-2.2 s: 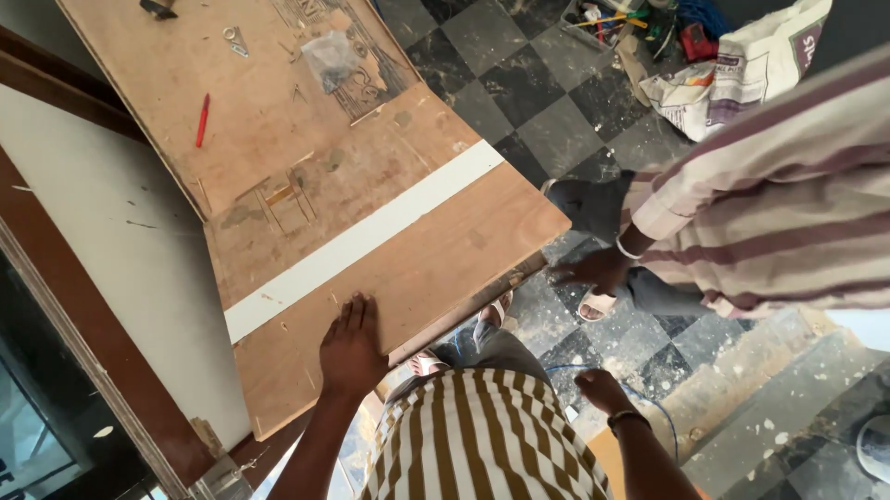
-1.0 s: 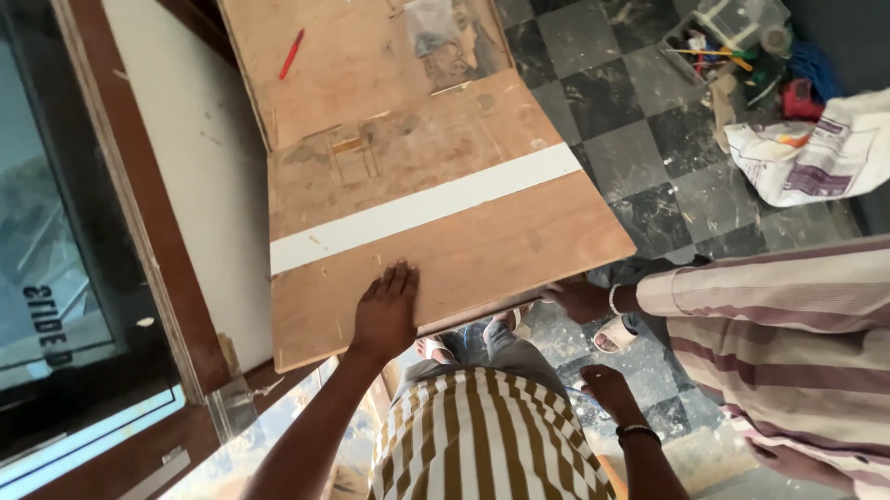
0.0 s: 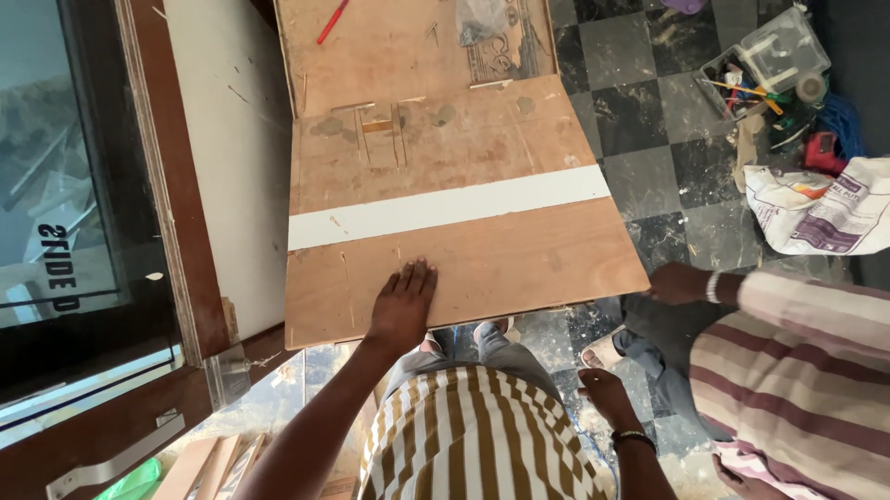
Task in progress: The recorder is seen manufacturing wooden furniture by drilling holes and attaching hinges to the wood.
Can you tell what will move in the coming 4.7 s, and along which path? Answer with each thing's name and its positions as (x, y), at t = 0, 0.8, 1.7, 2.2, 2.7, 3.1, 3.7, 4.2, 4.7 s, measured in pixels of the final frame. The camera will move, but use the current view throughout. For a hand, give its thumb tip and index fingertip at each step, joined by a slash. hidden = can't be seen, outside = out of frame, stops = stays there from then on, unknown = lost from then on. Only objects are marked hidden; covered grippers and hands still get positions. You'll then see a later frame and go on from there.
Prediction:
hinged plywood lid with white stripe: (449, 211) (448, 207) (457, 198) (467, 200) (459, 206) (452, 208) (464, 190) (461, 192) (454, 193)
left hand: (418, 310)/(429, 267) (436, 318)/(446, 276) (434, 320)/(445, 275) (438, 318)/(448, 275) (432, 312)/(447, 281) (432, 317)/(441, 278) (426, 301)/(395, 279) (507, 271)/(507, 270) (501, 273)/(499, 268)
right hand: (582, 373)/(579, 375) (625, 399)/(622, 400) (490, 316)/(491, 310) (492, 323)/(498, 306) (588, 356)/(591, 350) (604, 348)/(629, 327) (634, 270)/(639, 239) (635, 255)/(637, 223) (629, 206)/(625, 215)

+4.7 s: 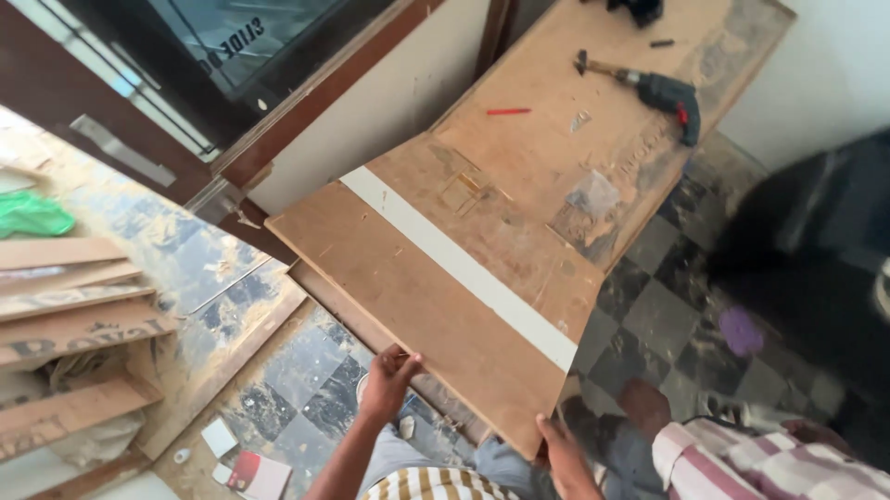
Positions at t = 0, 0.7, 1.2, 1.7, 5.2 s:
hinged plywood lid with white stripe: (452, 275) (444, 267) (427, 266) (417, 289) (426, 290)
left hand: (417, 352)/(420, 348) (428, 371)/(430, 361) (438, 369)/(444, 359) (413, 385)/(418, 376) (440, 415)/(426, 440)
right hand: (540, 416)/(531, 420) (525, 384)/(519, 400) (531, 380)/(536, 374) (396, 384)/(364, 316) (608, 325)/(603, 317)

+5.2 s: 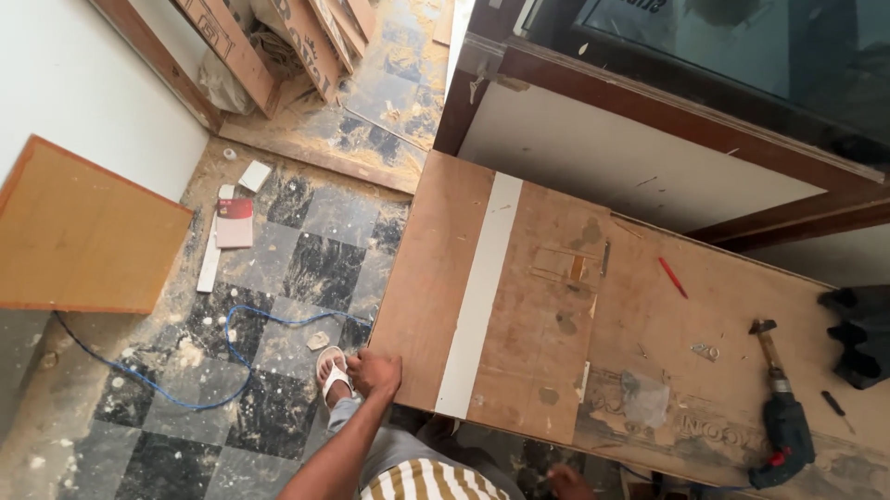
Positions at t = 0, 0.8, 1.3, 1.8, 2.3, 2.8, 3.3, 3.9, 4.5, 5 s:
hinged plywood lid with white stripe: (494, 296) (504, 272) (505, 286) (510, 282) (504, 285) (510, 291) (499, 291) (501, 290) (522, 282) (494, 216)
left hand: (391, 359)/(364, 356) (400, 376)/(365, 349) (379, 379)/(342, 364) (398, 400)/(377, 374) (414, 399)/(405, 386) (413, 397)/(410, 387) (412, 396)/(407, 388) (414, 397)/(412, 388) (437, 395)/(428, 390) (439, 372)/(435, 373)
right hand: (538, 485)/(539, 476) (388, 365)/(368, 345) (352, 382)/(353, 377) (364, 374)/(373, 348) (396, 333)/(435, 272) (405, 329)/(442, 273) (406, 330)/(442, 275) (409, 330)/(444, 276) (424, 328)/(457, 276) (441, 350)/(438, 334)

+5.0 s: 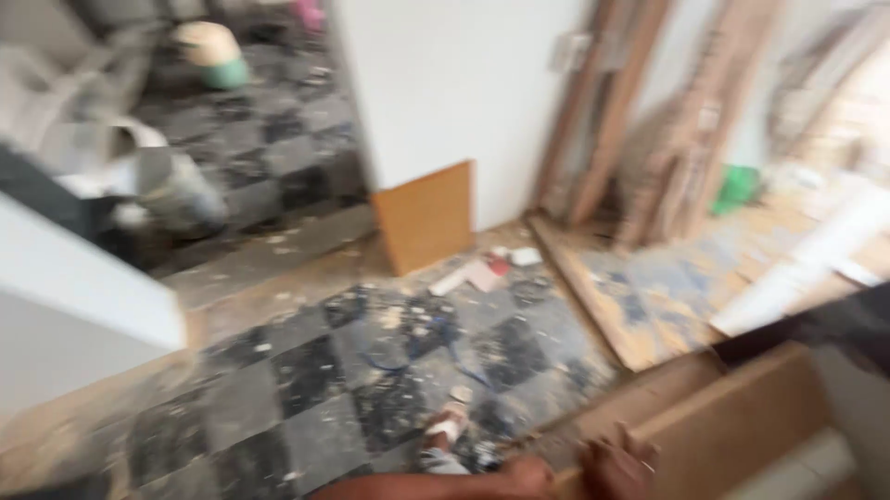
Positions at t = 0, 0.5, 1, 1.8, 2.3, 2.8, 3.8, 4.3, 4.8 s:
hinged plywood lid with white stripe: (737, 437) outside (660, 479) (661, 483) (662, 479) (660, 474) stops
left hand: (549, 491)/(541, 488) outside (526, 460)/(521, 438) (507, 464)/(500, 438) (510, 464)/(501, 449) (513, 462)/(504, 449) stops
right hand: (588, 477)/(595, 463) (581, 464)/(584, 473) (535, 407)/(536, 413) (537, 412)/(539, 417) (537, 409)/(540, 414) stops

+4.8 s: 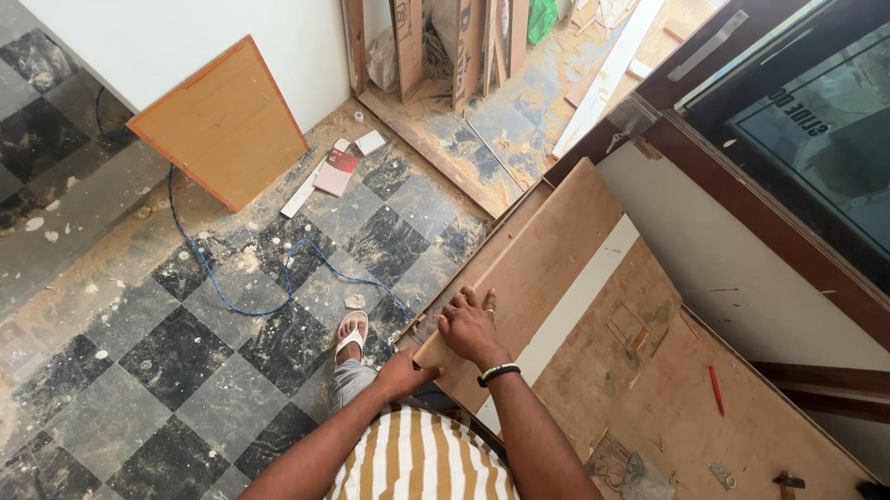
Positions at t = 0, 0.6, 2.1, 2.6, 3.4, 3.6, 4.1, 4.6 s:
hinged plywood lid with white stripe: (558, 314) (559, 312) (576, 228) (548, 183) (579, 278) (566, 282) (583, 288) (590, 293)
left hand: (440, 373)/(428, 362) (441, 371)/(425, 361) (445, 312)/(446, 290) (440, 283)/(436, 279) (426, 315)/(430, 307) (405, 270)/(423, 288) (446, 263)/(467, 291) (464, 278)/(469, 284)
right hand: (441, 318)/(446, 317) (442, 316)/(447, 315) (447, 282)/(444, 277) (447, 258)/(448, 249) (453, 294)/(447, 287) (439, 291)/(442, 284) (462, 301)/(468, 287) (487, 303)/(489, 286)

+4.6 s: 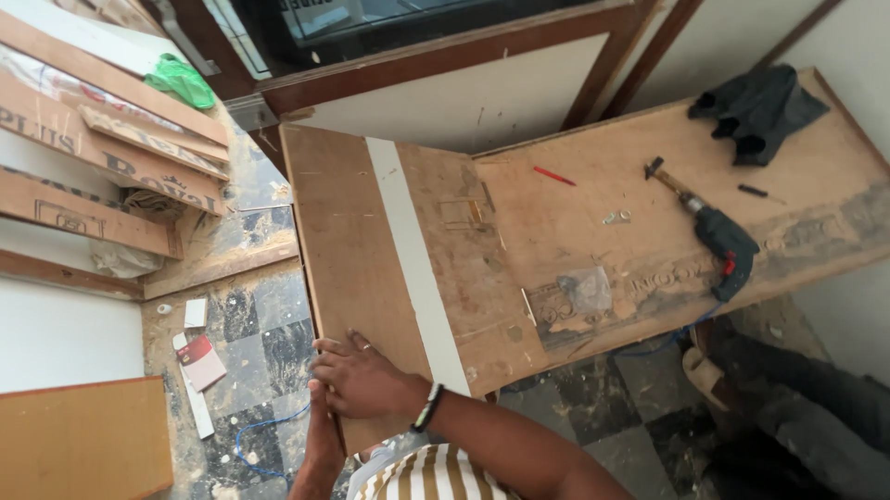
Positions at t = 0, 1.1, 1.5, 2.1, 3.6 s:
hinged plywood lid with white stripe: (406, 275) (410, 275) (402, 276) (391, 278) (269, 213)
left hand: (311, 386)/(340, 369) (348, 388)/(349, 377) (336, 390)/(332, 385) (326, 389)/(331, 384) (276, 449)/(287, 448)
right hand: (326, 392)/(322, 375) (523, 403)/(529, 413) (527, 420)/(532, 425) (522, 396)/(532, 404) (339, 349)/(333, 342)

